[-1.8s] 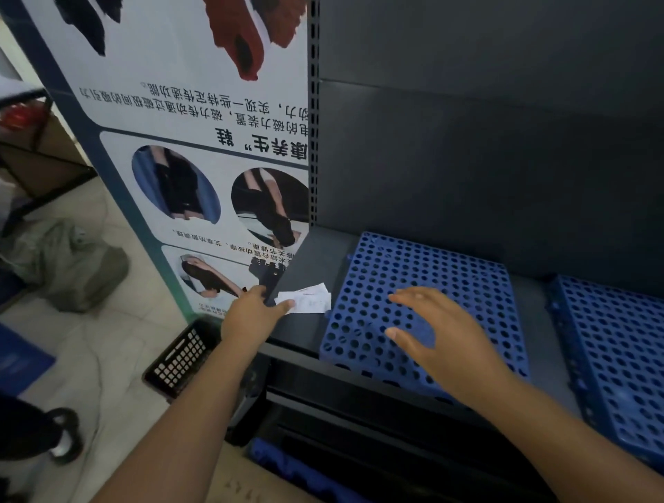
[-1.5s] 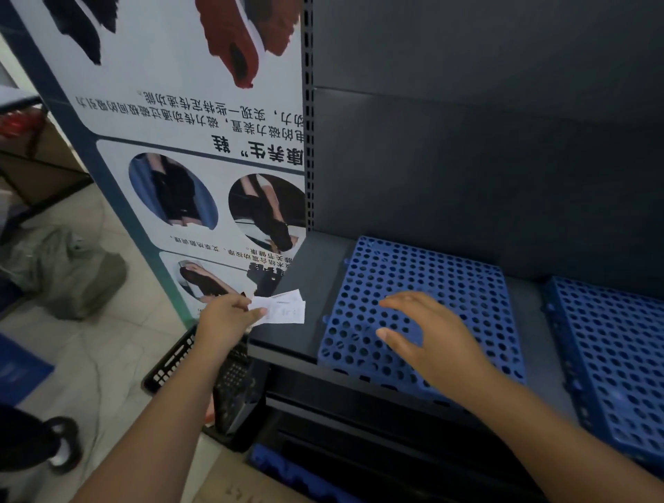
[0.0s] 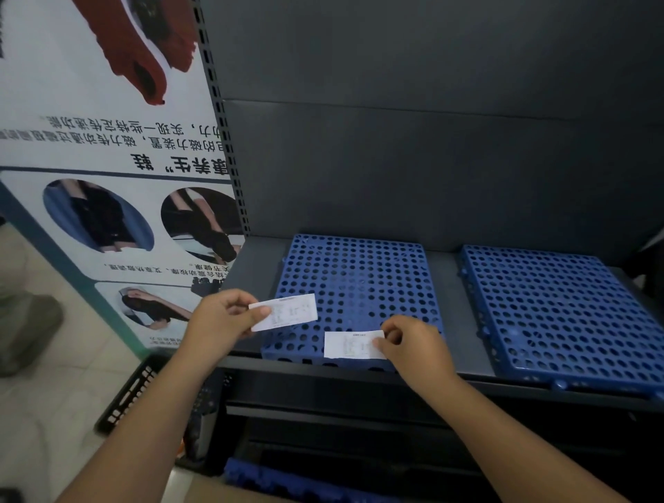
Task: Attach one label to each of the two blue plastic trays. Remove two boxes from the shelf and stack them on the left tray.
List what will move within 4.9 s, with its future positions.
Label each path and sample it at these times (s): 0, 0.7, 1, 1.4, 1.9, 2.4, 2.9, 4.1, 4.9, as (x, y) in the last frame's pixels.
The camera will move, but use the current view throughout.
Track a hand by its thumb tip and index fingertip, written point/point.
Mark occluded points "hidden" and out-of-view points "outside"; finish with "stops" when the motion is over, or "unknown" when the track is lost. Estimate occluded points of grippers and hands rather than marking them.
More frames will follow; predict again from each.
white paper label: (284, 311) (445, 306) (542, 318) (637, 345) (605, 365) (608, 370) stops
left hand: (267, 310)/(260, 313) (429, 294)/(419, 298) (518, 303)/(510, 310) (551, 323)/(545, 329) (546, 354)/(540, 358) (596, 359)/(595, 365) outside unknown
right hand: (377, 338)/(382, 338) (481, 305)/(484, 311) (584, 320)/(585, 328) outside (643, 366)/(642, 365) outside outside unknown

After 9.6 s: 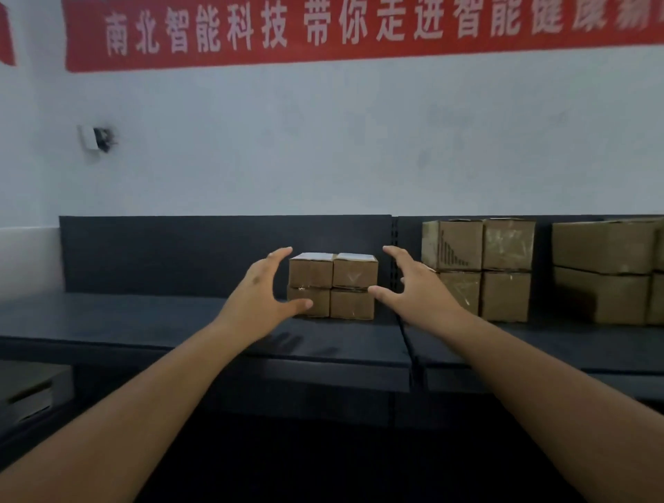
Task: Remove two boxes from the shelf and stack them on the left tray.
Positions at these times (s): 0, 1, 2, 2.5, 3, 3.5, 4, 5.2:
flat cardboard box: (355, 272) (381, 268) hidden hidden hidden hidden hidden hidden
left hand: (312, 300)/(292, 245) (311, 305)/(293, 266) unknown
right hand: (369, 285)/(385, 244) (381, 298)/(386, 259) unknown

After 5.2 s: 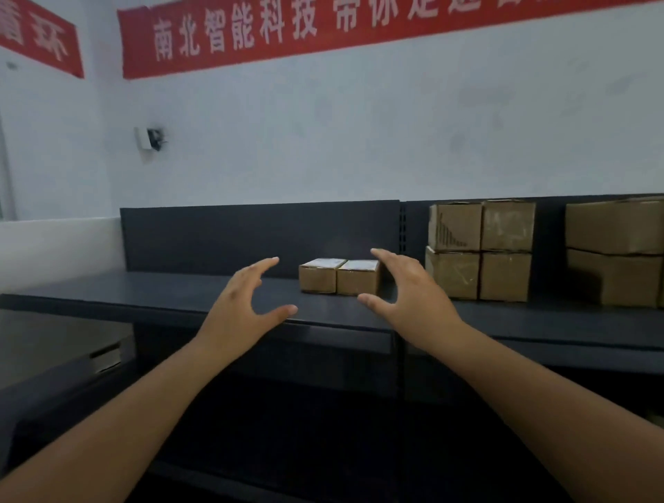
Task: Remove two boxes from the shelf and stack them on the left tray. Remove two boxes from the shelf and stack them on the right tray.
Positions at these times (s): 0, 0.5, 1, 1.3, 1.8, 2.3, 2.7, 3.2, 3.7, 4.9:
flat cardboard box: (321, 276) (322, 276) (303, 258) (245, 291) hidden hidden hidden hidden hidden hidden
flat cardboard box: (359, 277) (357, 276) (351, 261) (315, 282) outside hidden hidden hidden hidden hidden
left hand: (296, 307)/(278, 256) (317, 289)/(316, 260) (299, 279)/(296, 249) (241, 342)/(231, 293) unknown
right hand: (360, 293)/(373, 245) (352, 285)/(366, 260) (353, 278)/(357, 250) (326, 327)/(330, 282) outside unknown

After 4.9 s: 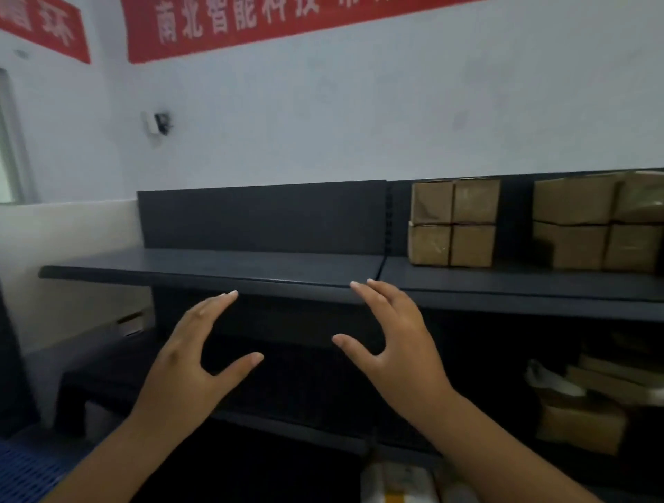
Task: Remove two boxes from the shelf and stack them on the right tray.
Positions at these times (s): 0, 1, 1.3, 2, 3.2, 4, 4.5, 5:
tall cardboard box: (433, 202) (427, 205) (425, 197) (237, 288) outside outside outside outside
tall cardboard box: (476, 201) (468, 203) (472, 193) (305, 266) outside outside outside outside
left hand: (257, 362)/(240, 293) (431, 207)/(415, 175) (429, 208)/(416, 174) (250, 326)/(214, 267) outside outside outside (176, 321)/(160, 276)
right hand: (336, 337)/(352, 279) (464, 204)/(482, 172) (472, 199)/(484, 169) (307, 303)/(319, 254) outside outside outside/(2, 338) (211, 313)/(226, 266)

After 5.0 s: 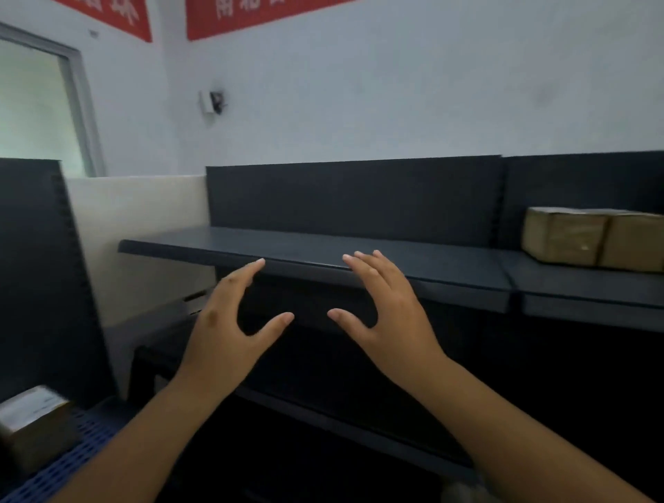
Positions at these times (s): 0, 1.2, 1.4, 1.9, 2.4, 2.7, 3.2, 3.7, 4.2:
tall cardboard box: (565, 236) (565, 236) (568, 231) (642, 219) (408, 347) outside outside outside outside
tall cardboard box: (634, 242) (634, 242) (625, 235) outside (543, 307) (231, 355) (21, 358) (11, 366) (3, 381)
left hand: (291, 318)/(266, 261) (569, 235)/(538, 200) (563, 234)/(544, 210) (607, 244)/(591, 193) (398, 389)/(352, 312) outside outside outside outside
right hand: (331, 311)/(346, 253) (628, 237)/(641, 197) (619, 239)/(624, 210) outside (497, 347)/(515, 272) (248, 390)/(251, 318) (53, 385)/(47, 331) (22, 382)/(17, 346) (13, 398)/(10, 364)

